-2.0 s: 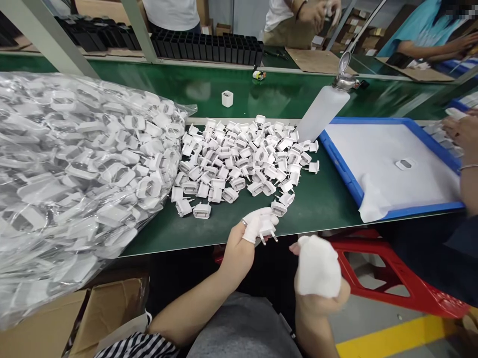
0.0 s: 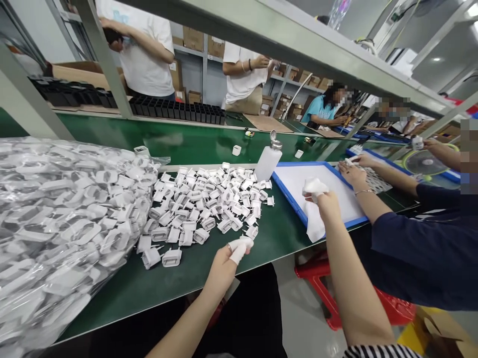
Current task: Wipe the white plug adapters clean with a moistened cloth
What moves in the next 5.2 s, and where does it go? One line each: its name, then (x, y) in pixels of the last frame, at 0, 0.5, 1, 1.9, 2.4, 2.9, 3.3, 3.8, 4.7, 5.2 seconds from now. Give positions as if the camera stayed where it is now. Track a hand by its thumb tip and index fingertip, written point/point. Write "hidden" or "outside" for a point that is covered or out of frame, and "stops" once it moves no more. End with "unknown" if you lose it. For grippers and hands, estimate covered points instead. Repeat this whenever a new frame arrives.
white wiping cloth: (316, 188) (269, 250) (254, 277) (247, 276) (257, 273) (268, 247) (292, 145) (282, 142) stops
white plug adapter: (309, 197) (292, 175) (292, 175) (292, 175) (292, 175) (292, 175) hidden hidden hidden hidden
left hand: (247, 243)/(252, 243) (244, 228)/(254, 230) (254, 251)/(248, 256) (242, 252)/(250, 245) (254, 273)/(258, 258) (258, 275)/(267, 266) (227, 264)/(235, 259) stops
right hand: (310, 190)/(308, 190) (271, 241)/(259, 252) (261, 272)/(245, 286) (256, 292)/(246, 276) (257, 274)/(247, 264) (269, 241)/(257, 236) (287, 144)/(287, 146) (278, 144)/(276, 145) (275, 142)/(275, 141) unknown

